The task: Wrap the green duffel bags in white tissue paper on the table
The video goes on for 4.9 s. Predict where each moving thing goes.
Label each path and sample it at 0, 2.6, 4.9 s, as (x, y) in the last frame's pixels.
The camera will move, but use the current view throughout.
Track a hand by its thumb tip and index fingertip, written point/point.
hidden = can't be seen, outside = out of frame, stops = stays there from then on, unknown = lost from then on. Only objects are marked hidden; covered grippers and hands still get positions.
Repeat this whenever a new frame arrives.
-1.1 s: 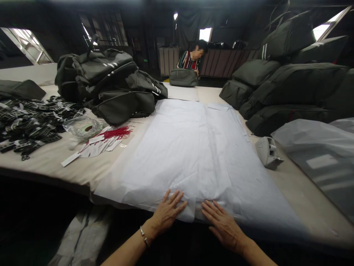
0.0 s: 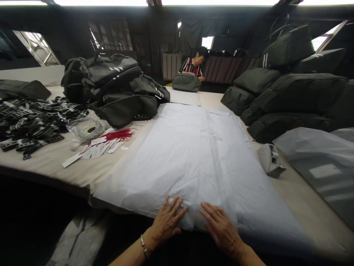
left hand: (179, 233)/(188, 208) (188, 215)/(190, 206) (189, 210)/(191, 204)
right hand: (209, 223)/(198, 211) (238, 172)/(239, 175) (275, 180)/(275, 186)

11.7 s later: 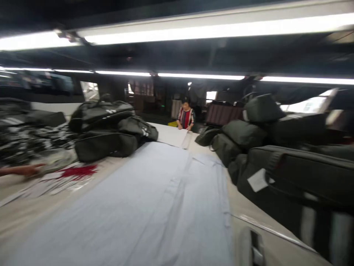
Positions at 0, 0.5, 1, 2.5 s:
green duffel bag with white stripes and tag: hidden (137, 209) (116, 152) (134, 177)

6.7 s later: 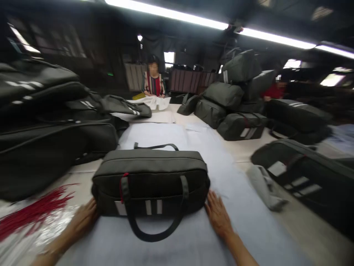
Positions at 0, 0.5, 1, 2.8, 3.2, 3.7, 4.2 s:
green duffel bag with white stripes and tag: (151, 183) (151, 183) (151, 183) (162, 192) (158, 204) (153, 205) (152, 205)
left hand: (100, 211)/(108, 205) (83, 183)/(88, 174) (92, 165)/(109, 163) (92, 184)/(109, 177) (80, 205)/(80, 187) (140, 155)/(135, 158) (140, 149)/(153, 140)
right hand: (209, 207)/(207, 196) (224, 189)/(225, 172) (215, 164)/(210, 162) (212, 186)/(216, 169) (226, 196)/(231, 185) (184, 218)/(168, 212) (168, 160)/(166, 156)

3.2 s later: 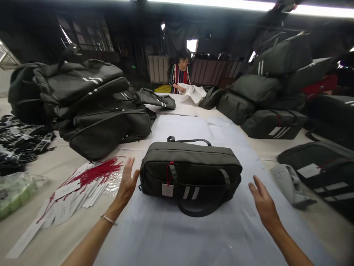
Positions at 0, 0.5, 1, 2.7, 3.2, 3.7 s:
green duffel bag with white stripes and tag: (190, 174) (189, 173) (192, 171) (199, 167) (199, 166) (186, 163)
left hand: (140, 164)/(135, 154) (177, 137)/(171, 139) (196, 127)/(200, 123) (194, 130)/(191, 131) (194, 132)/(191, 133) (190, 142)/(186, 142)
right hand: (252, 177)/(255, 171) (217, 184)/(205, 178) (200, 143)/(197, 140) unknown

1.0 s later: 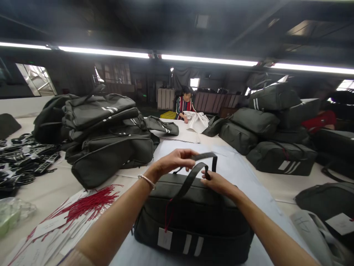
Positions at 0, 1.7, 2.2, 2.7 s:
green duffel bag with white stripes and tag: (194, 218) (203, 210) (202, 209) (187, 205)
left hand: (197, 167)/(201, 161) (196, 163)/(193, 164) (196, 165)/(193, 166) (192, 178)/(188, 177)

